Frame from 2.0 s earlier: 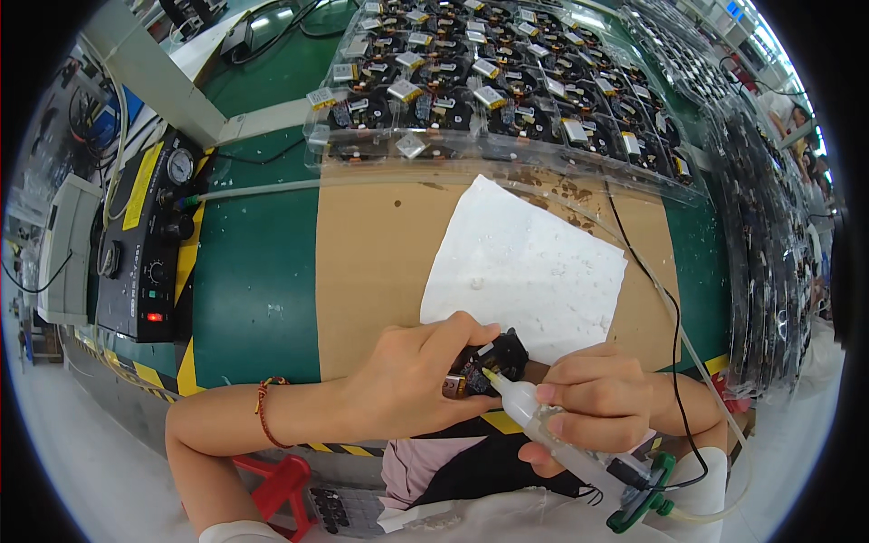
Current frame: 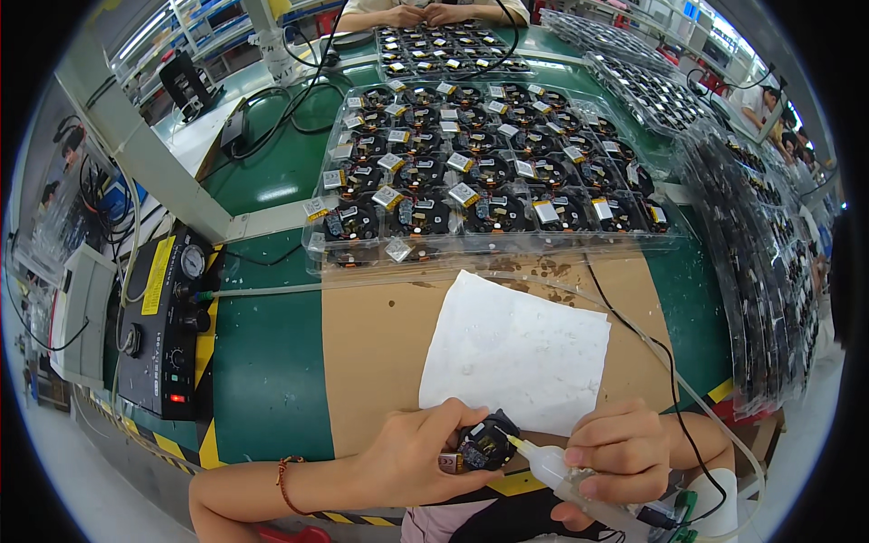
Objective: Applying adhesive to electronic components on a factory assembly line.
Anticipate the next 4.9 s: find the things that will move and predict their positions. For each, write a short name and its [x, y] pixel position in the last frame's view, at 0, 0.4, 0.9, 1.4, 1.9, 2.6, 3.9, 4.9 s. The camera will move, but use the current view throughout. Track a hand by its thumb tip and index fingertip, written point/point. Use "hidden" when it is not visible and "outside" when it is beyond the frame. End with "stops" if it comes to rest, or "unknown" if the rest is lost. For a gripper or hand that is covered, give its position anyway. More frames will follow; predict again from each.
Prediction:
glue dispensing syringe: [597, 500] [591, 493] [570, 503] [551, 506] [550, 510] [556, 505] [608, 429] [609, 431]
right hand: [551, 507]/[589, 486] [551, 505]/[590, 485] [528, 511]/[561, 485] [512, 504]/[541, 494] [515, 517]/[539, 510] [518, 505]/[547, 495] [552, 463]/[586, 400] [553, 465]/[592, 404]

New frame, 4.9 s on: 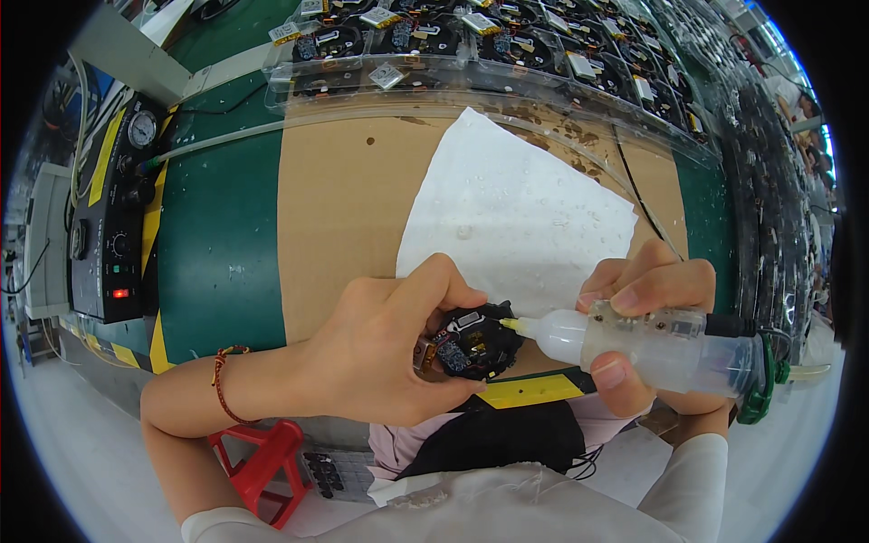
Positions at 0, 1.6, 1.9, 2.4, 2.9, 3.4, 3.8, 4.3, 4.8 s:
glue dispensing syringe: [652, 349] [645, 352] [645, 349] [635, 353] [660, 351] [683, 258] [676, 261] [664, 254] [658, 250]
left hand: [467, 381]/[467, 306] [473, 381]/[488, 310] [470, 380]/[489, 308] [473, 383]/[493, 310] [470, 385]/[482, 307] [459, 400]/[474, 320] [460, 374]/[475, 317] stops
right hand: [573, 383]/[634, 306] [557, 386]/[624, 307] [554, 384]/[618, 300] [547, 392]/[613, 309] [578, 380]/[627, 289] [644, 240]/[665, 200] [633, 244]/[658, 201] [613, 244]/[640, 202] [606, 242]/[631, 203]

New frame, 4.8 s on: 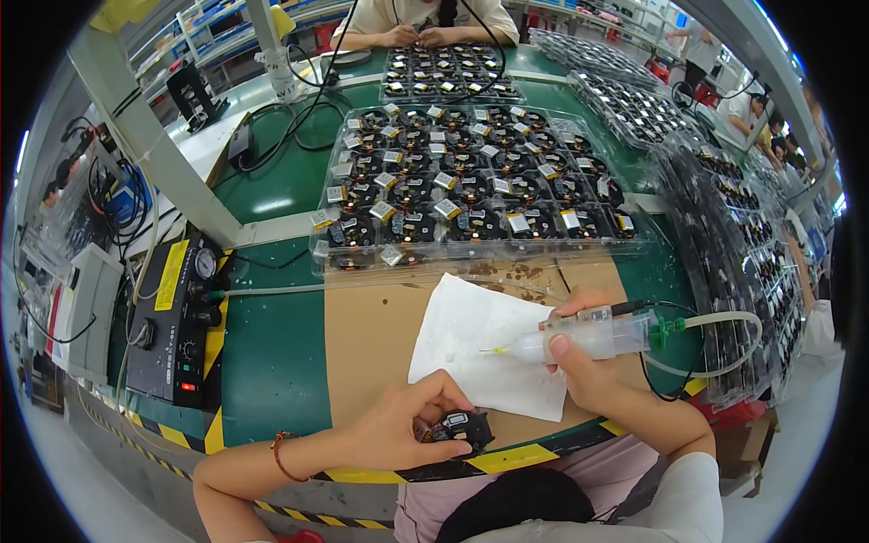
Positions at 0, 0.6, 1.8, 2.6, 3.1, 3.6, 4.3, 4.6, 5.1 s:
glue dispensing syringe: [587, 339] [590, 341] [590, 422] [552, 446] [561, 443] stops
round black electronic module with battery: [460, 430] [460, 433] [454, 410] [456, 407] [448, 412] stops
left hand: [461, 449]/[463, 412] [462, 449]/[462, 412] [456, 419]/[448, 395] stops
right hand: [545, 345]/[562, 313] [547, 346]/[564, 314] [553, 452]/[587, 394] [511, 468]/[523, 427] [505, 458]/[518, 422] stops

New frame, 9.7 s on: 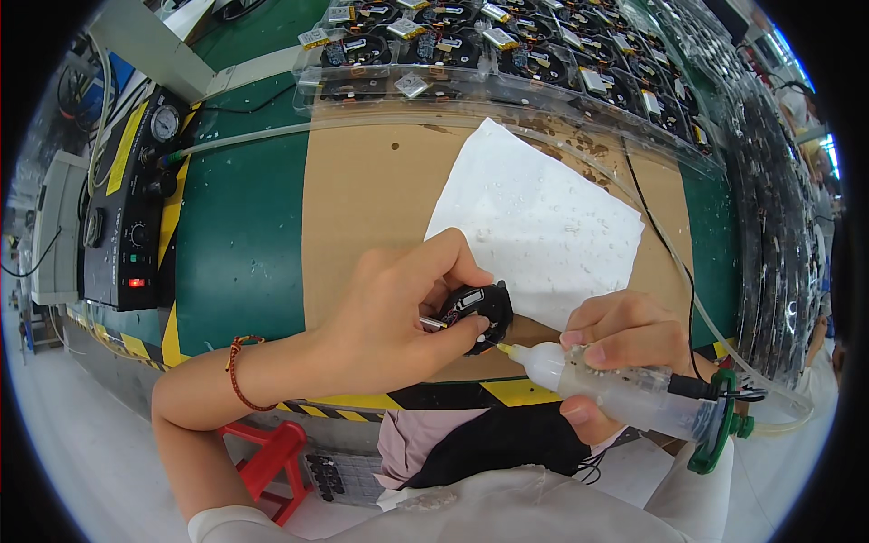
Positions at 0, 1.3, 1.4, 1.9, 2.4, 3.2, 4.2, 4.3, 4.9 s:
glue dispensing syringe: [618, 390] [626, 365] [627, 365] [632, 362] [634, 360] [630, 360] [662, 339] [666, 336] [568, 399]
round black electronic module with battery: [477, 315] [475, 315] [475, 314] [473, 315] [476, 316] [471, 314] [453, 306] [448, 295] [621, 6]
left hand: [468, 323]/[468, 285] [475, 323]/[465, 291] [474, 323]/[463, 290] [473, 323]/[463, 290] [472, 322]/[462, 289] [472, 320]/[462, 288] [463, 314]/[460, 280] [459, 314]/[455, 268] [640, 30]/outside
right hand: [552, 413]/[598, 358] [551, 375]/[608, 318] [551, 366]/[608, 313] [556, 372]/[613, 309] [561, 364]/[615, 305] [557, 360]/[609, 308] [583, 331]/[646, 283] [595, 319]/[658, 279] [548, 376]/[559, 373]

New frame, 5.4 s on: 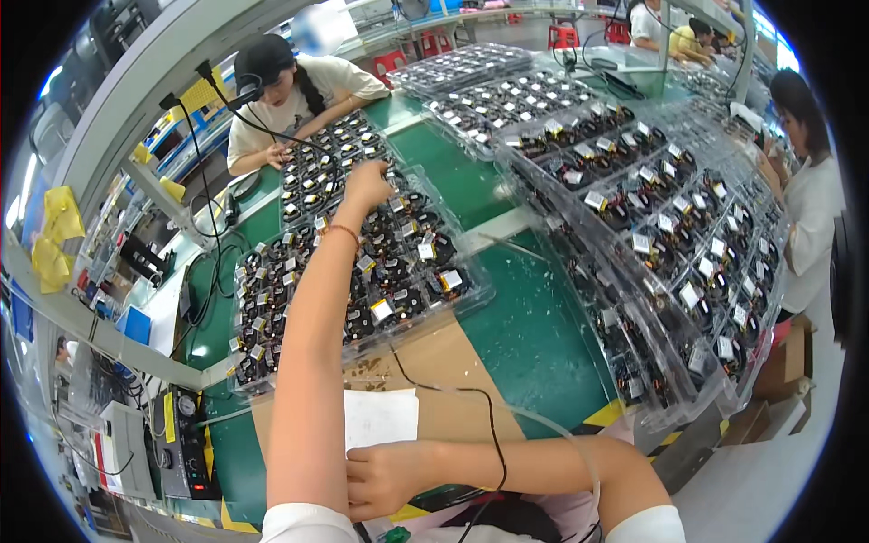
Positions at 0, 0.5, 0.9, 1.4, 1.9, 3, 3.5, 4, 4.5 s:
glue dispensing syringe: [380, 527] [384, 522] [382, 505] [397, 430] [403, 401] [394, 399] stops
round black electronic module with battery: [390, 178] [383, 185] [377, 193] [367, 206] stops
round black electronic module with battery: hidden [408, 190] [351, 196] [279, 452] [295, 471] [300, 465] [301, 467] stops
left hand: [392, 189]/[385, 166] [412, 201]/[393, 189] [357, 196]/[342, 186] [272, 457]/[276, 429] [283, 474]/[293, 448] [286, 476]/[298, 451] [288, 472]/[291, 452] stops
right hand: [359, 499]/[342, 497] [369, 497]/[351, 495] [362, 480]/[353, 479] [363, 441]/[361, 426] [375, 412]/[380, 388] [366, 406]/[376, 382] stops

